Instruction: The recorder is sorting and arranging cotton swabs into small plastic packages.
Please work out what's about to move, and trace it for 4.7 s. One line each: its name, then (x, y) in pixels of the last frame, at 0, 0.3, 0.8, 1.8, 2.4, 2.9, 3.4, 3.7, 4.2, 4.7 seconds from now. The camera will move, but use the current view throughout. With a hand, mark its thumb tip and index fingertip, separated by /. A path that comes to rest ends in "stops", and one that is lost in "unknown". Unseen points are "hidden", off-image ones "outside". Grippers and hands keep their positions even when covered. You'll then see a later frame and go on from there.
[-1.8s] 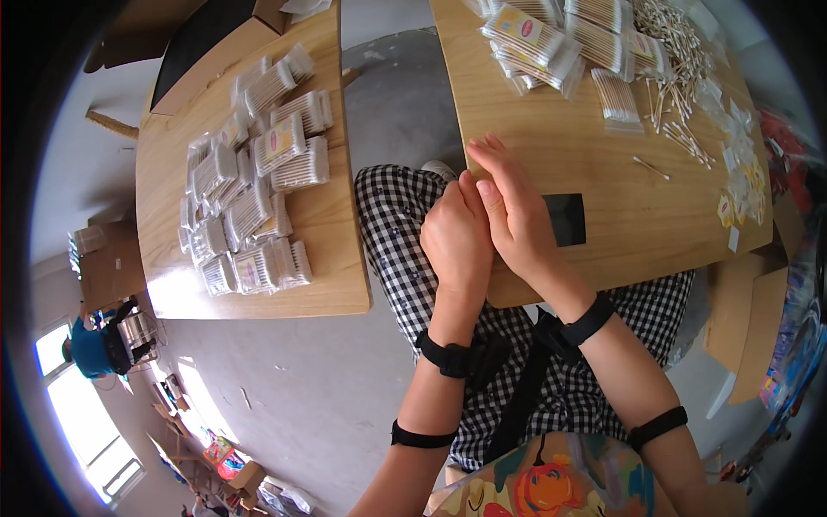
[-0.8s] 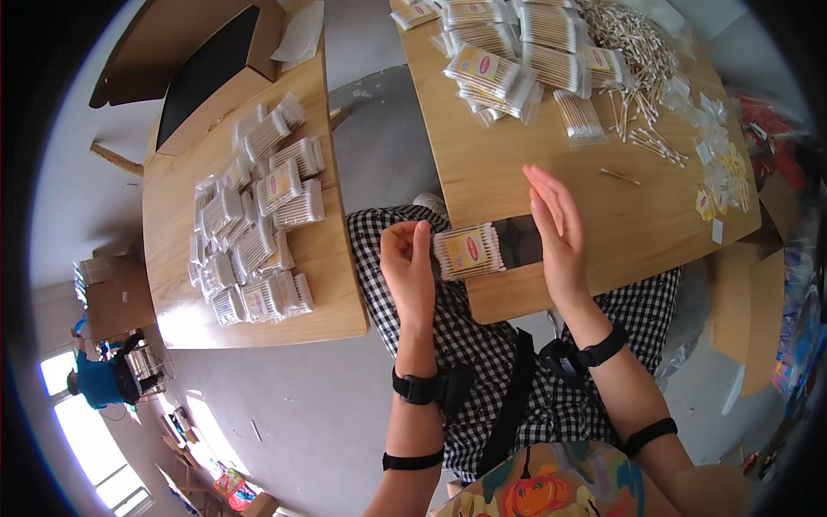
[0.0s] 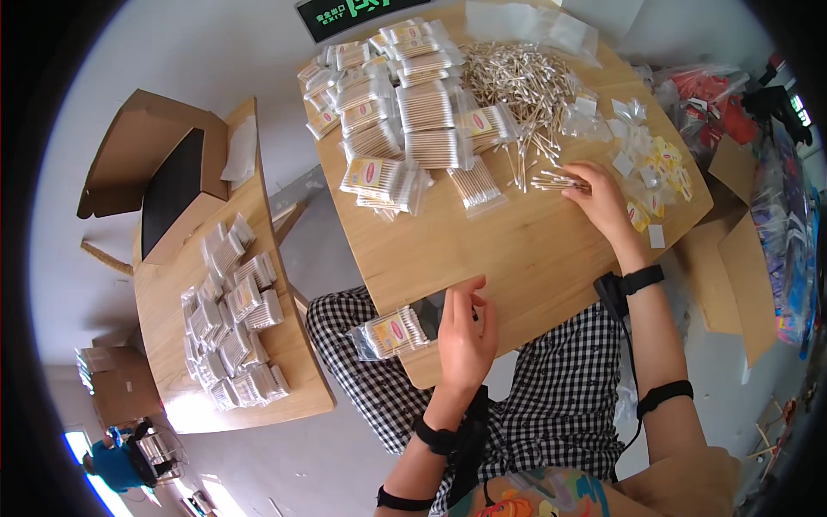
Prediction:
bunch of wooden cotton swabs: (557, 182) (538, 226) (517, 266) (516, 278) (513, 286) (512, 288) (508, 292) (506, 262) (503, 280) (503, 290)
left hand: (484, 305)/(476, 282) (498, 299)/(487, 269) (511, 300)/(504, 263) (549, 300)/(506, 253) (541, 312)/(505, 266) (542, 311)/(507, 266) (538, 314)/(492, 269) (537, 288)/(487, 240) (544, 312)/(494, 264) (542, 325)/(500, 279)
right hand: (569, 190)/(571, 171) (557, 230)/(553, 221) (540, 174)/(521, 165) (532, 231)/(533, 213) (547, 238)/(547, 236) (565, 236)/(569, 235) (541, 235)/(535, 233) stops

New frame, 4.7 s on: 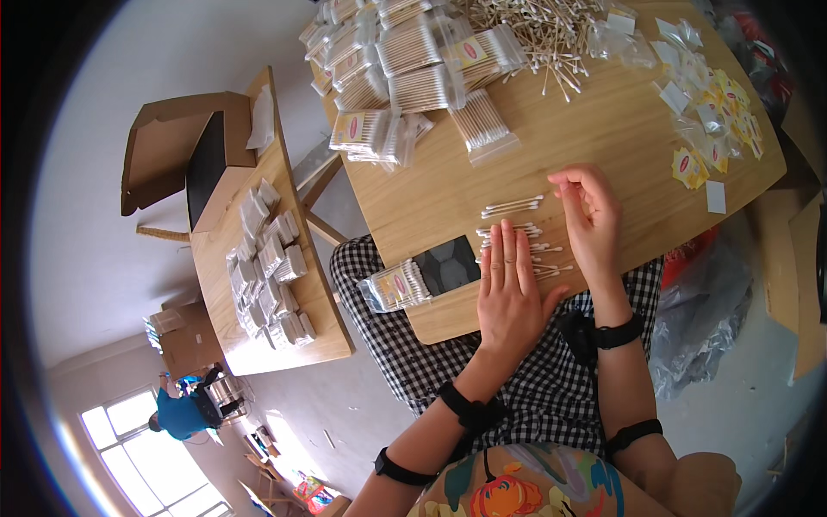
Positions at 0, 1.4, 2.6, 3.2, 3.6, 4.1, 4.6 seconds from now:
bunch of wooden cotton swabs: (521, 243) (524, 239) (521, 240) (528, 230) (524, 217) (516, 243) (511, 245)
left hand: (566, 286)/(516, 231) (566, 283)/(509, 223) (570, 279)/(509, 219) (581, 272)/(513, 201) (580, 257)/(506, 189) (484, 272)/(444, 225) (450, 268)/(444, 220)
right hand: (563, 185)/(557, 178) (547, 229)/(550, 224) (552, 210)/(552, 203) (569, 188)/(567, 179) (567, 187)/(565, 177) (573, 183)/(570, 172) (567, 220)/(555, 185)

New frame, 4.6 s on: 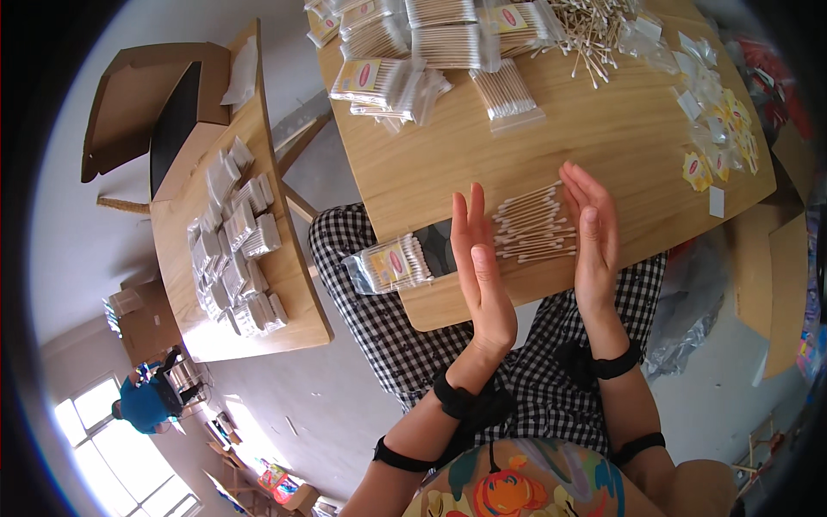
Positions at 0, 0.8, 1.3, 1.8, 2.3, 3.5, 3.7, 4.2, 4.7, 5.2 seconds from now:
bunch of wooden cotton swabs: (534, 225) (532, 206) (535, 231) (536, 231) (531, 226) (531, 226) (530, 225) (535, 222) (531, 217) (542, 215)
left hand: (470, 245)/(453, 192) (571, 266)/(520, 179) (536, 259)/(511, 207) (519, 238)/(516, 233) (524, 285)/(524, 281) (453, 198)/(447, 150) (489, 206)/(469, 151) (577, 261)/(517, 189) (586, 325)/(565, 248) (586, 290)/(556, 221)
right hand: (594, 205)/(577, 168) (621, 206)/(596, 166) (609, 200)/(591, 166) (597, 198)/(584, 170) (601, 200)/(582, 174) (603, 163)/(566, 129) (606, 177)/(561, 141) (632, 177)/(596, 142) (621, 173)/(594, 145) (565, 194)/(566, 180)

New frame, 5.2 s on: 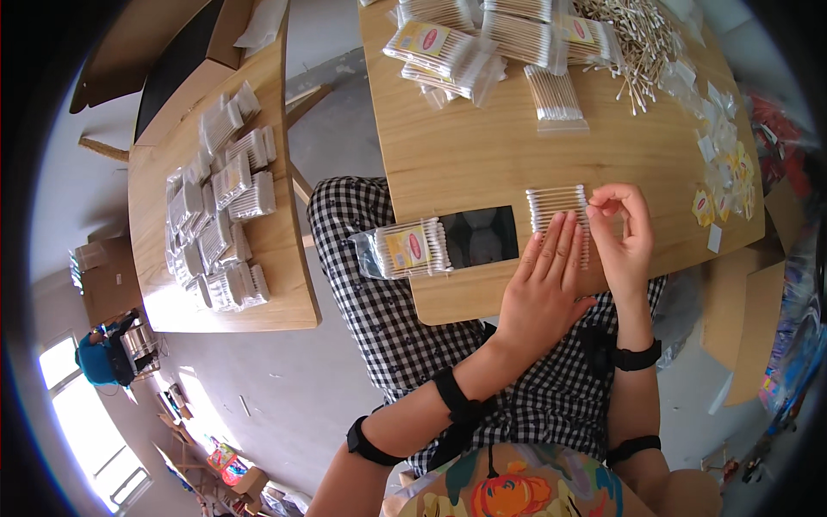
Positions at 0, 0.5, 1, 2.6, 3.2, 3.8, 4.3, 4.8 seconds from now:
single cotton swab: hidden hidden hidden (555, 269) (546, 276) (577, 310) hidden hidden
left hand: (591, 300)/(576, 230) (585, 307)/(574, 249) (586, 305)/(578, 245) (500, 283)/(501, 252) (527, 289)/(526, 276) (551, 315)/(561, 299) (533, 231)/(486, 172) (515, 183)/(496, 137)
right hand: (592, 206)/(597, 193) (556, 216)/(556, 212) (563, 212)/(560, 200) (571, 272)/(589, 212) (564, 277)/(570, 275) (598, 310)/(602, 311) (701, 267)/(697, 236) (652, 200)/(620, 154)

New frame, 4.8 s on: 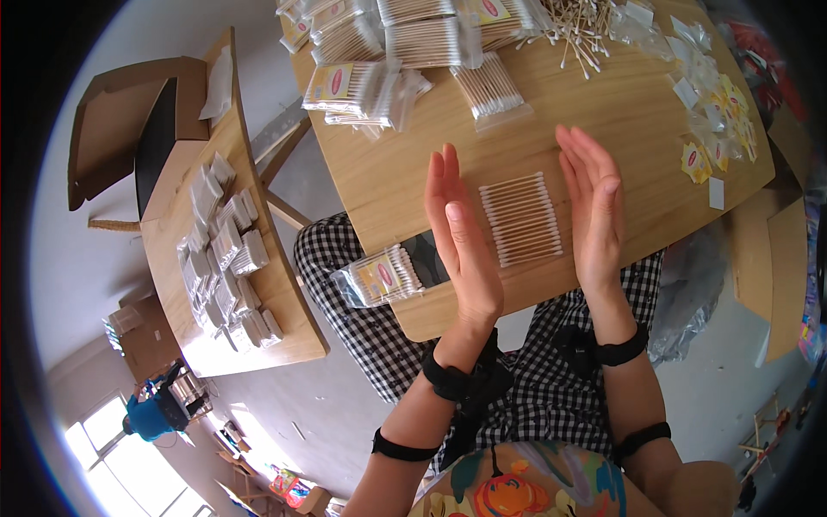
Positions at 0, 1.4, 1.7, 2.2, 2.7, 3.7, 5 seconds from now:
single cotton swab: hidden (631, 224) (704, 255) hidden hidden hidden hidden
left hand: (448, 201)/(434, 152) (563, 263)/(505, 191) (571, 278)/(514, 196) (575, 275)/(517, 193) unknown
right hand: (613, 176)/(574, 129) (659, 233)/(668, 229) (720, 261)/(723, 257) (581, 215)/(572, 224) (574, 227)/(570, 241) (581, 217)/(566, 227) (582, 212)/(561, 210)

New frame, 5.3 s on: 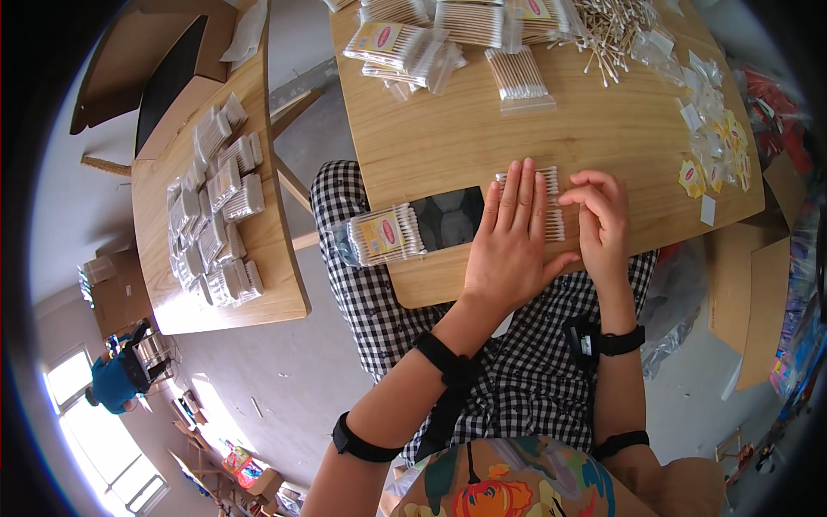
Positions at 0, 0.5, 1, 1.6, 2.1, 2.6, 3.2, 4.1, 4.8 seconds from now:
clear swab packet with yellow label: (381, 234) (381, 234) (381, 234) (381, 234) (381, 234) (381, 234) (381, 234) (415, 230) (414, 232)
bunch of wooden cotton swabs: hidden hidden hidden (539, 215) (530, 216) (486, 222) (454, 228) (421, 225) (404, 229)
small bunch of four cotton swabs: hidden hidden (539, 174) (537, 176) (583, 152) stops
right hand: (585, 205)/(567, 200) (583, 187)/(570, 184) (577, 186)/(563, 187) (557, 175)/(558, 170) (578, 166)/(589, 133) (498, 183)/(495, 135) (475, 185)/(454, 144) (448, 179)/(422, 139) (428, 182)/(404, 143)

